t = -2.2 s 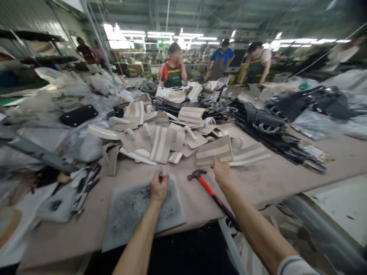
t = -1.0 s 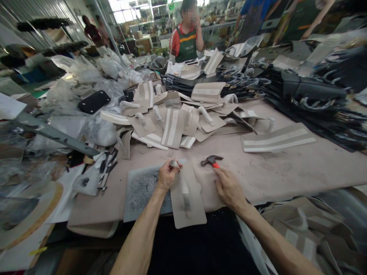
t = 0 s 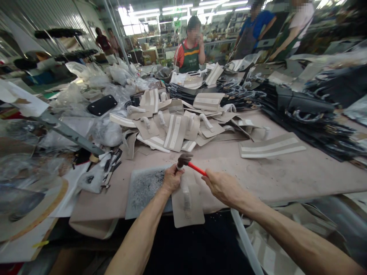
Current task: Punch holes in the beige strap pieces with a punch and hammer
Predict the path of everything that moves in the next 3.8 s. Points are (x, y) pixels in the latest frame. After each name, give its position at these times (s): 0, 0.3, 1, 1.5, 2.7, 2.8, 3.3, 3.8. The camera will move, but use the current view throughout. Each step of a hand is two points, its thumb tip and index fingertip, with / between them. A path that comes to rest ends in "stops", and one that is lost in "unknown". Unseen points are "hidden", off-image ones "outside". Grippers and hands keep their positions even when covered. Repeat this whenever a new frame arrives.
claw hammer with red and black handle: (206, 176) (227, 144) (222, 183) (222, 183) (223, 185) (223, 185) (208, 175) (213, 179)
metal hole punch: (179, 168) (179, 168) (178, 168) (161, 149) (179, 167) (180, 167) (181, 170) (184, 171)
beige strap piece with handle: (188, 198) (188, 198) (188, 198) (195, 195) (192, 199) stops
left hand: (182, 170)/(183, 171) (182, 171)/(184, 170) (183, 171)/(184, 170) (171, 150)/(168, 148) (186, 170)/(184, 168) (186, 170)/(185, 169) (186, 172)/(187, 173) (186, 174)/(187, 173)
right hand: (205, 175)/(209, 178) (216, 157)/(216, 163) (198, 193)/(186, 186) (188, 180)/(192, 176) (223, 188)/(226, 187) (221, 188)/(223, 188) (209, 177)/(213, 180) (213, 181)/(216, 184)

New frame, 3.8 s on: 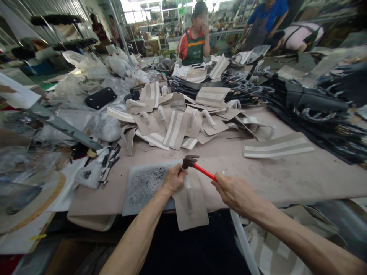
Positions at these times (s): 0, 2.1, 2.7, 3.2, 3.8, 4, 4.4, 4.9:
claw hammer with red and black handle: (213, 178) (224, 182) (224, 182) (224, 182) (219, 179) (221, 181) (222, 186) (207, 168)
metal hole punch: (183, 169) (175, 161) (160, 161) (174, 161) (175, 161) (176, 161) (177, 161) (179, 163)
beige strap piece with handle: (278, 147) (278, 147) (193, 183) (188, 192) stops
left hand: (185, 171)/(186, 170) (181, 162)/(178, 161) (167, 159)/(164, 158) (181, 163)/(178, 159) (182, 163)/(179, 160) (182, 162)/(180, 161) (183, 164)/(182, 162) (183, 166)/(184, 166)
right hand: (213, 181)/(216, 184) (279, 144)/(277, 149) (205, 177)/(199, 168) (194, 194)/(185, 186) (221, 181)/(220, 175) (220, 185)/(221, 182) (216, 184)/(217, 184) (208, 168)/(211, 171)

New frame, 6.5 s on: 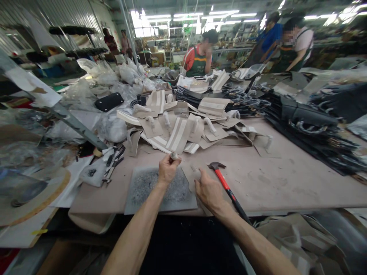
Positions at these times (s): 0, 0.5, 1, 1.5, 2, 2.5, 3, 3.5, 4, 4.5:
claw hammer with red and black handle: (228, 189) (228, 189) (226, 184) (226, 189) (231, 152) (219, 180) stops
metal hole punch: (173, 157) (181, 165) (182, 164) (185, 165) (187, 166) (187, 167) (182, 164) (170, 168) (170, 166) (170, 164)
beige strap piece with handle: (196, 187) (191, 198) (192, 196) (192, 196) (192, 196) (192, 196) (191, 199) hidden hidden hidden
left hand: (180, 158)/(177, 157) (187, 166)/(184, 161) (188, 166)/(186, 164) (189, 169)/(189, 168) (189, 170)/(189, 170) (189, 171)/(190, 170) (188, 168)/(186, 167) (178, 167)/(175, 166) unknown
right hand: (197, 179)/(199, 172) (187, 183)/(189, 176) (220, 183)/(223, 180) (219, 180)/(220, 184) (223, 160)/(224, 163) (217, 182)/(219, 186) (193, 185)/(188, 187) unknown

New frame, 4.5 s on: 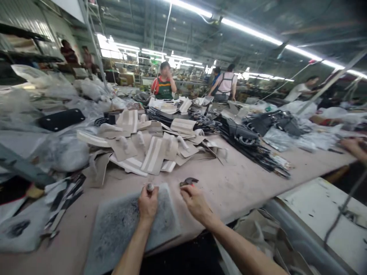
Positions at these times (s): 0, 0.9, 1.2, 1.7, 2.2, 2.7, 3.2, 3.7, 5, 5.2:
metal hole punch: (150, 189) (151, 191) (143, 191) (153, 191) (154, 191) (153, 190) (138, 194) (152, 186) (155, 188) (155, 187)
beige strap piece with handle: (154, 154) (154, 154) (154, 154) (154, 154) (156, 156) (160, 152) (169, 217) (168, 218) (166, 221) (166, 224)
left hand: (157, 187)/(155, 187) (158, 189)/(155, 187) (152, 191)/(148, 188) (161, 191)/(158, 188) (160, 191)/(158, 188) (160, 190)/(157, 187) (147, 192)/(141, 188) (160, 186)/(156, 183) (163, 189)/(159, 186) (162, 189)/(159, 186)
right hand: (183, 190)/(179, 190) (163, 215)/(165, 197) (157, 219)/(159, 199) (182, 175)/(180, 172) (160, 157)/(162, 159) (159, 151)/(159, 153) (180, 207)/(170, 208) (178, 206)/(171, 209) (169, 203)/(169, 205) (171, 201)/(172, 204)

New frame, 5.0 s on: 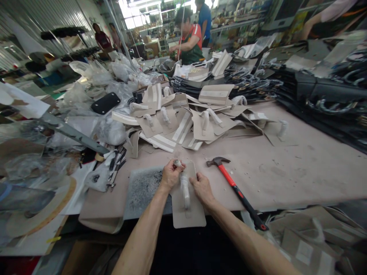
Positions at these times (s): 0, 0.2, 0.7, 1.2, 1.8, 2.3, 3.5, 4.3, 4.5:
claw hammer with red and black handle: (232, 183) (232, 183) (231, 185) (210, 172) (212, 174) (227, 182) stops
metal hole punch: (177, 164) (177, 164) (181, 163) (181, 165) (182, 167) (180, 167) (180, 166) (184, 167) (184, 168)
beige strap piece with handle: (188, 195) (186, 197) (186, 197) (186, 197) (186, 197) (186, 197) (191, 196) (193, 198) (194, 200)
left hand: (184, 166)/(181, 163) (184, 166)/(181, 163) (184, 168)/(186, 163) (183, 170)/(186, 166) (184, 171)/(186, 169) (185, 171)/(185, 169) (187, 169)/(185, 166) (189, 171)/(188, 170) (189, 172)/(189, 172)
right hand: (192, 179)/(192, 181) (194, 178)/(194, 180) (230, 187)/(233, 188) (207, 175)/(212, 180) (209, 179)/(214, 182) (195, 195)/(184, 190) (186, 194)/(186, 185) (188, 192)/(188, 182) (214, 181)/(216, 174)

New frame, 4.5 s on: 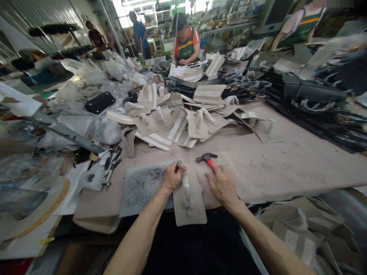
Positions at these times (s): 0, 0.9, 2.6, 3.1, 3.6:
claw hammer with red and black handle: (219, 176) (215, 151) (219, 187) stops
metal hole punch: (179, 165) (181, 165) (168, 161) (169, 165) (164, 164)
beige strap piece with handle: (189, 196) (189, 196) (189, 196) (195, 180) (201, 167)
left hand: (184, 169)/(184, 168) (184, 171)/(185, 171) (172, 164)/(175, 166) (175, 166)/(175, 165) (170, 163)/(168, 163)
right hand: (208, 176)/(209, 170) (213, 162)/(217, 167) (169, 164)/(168, 161) unknown

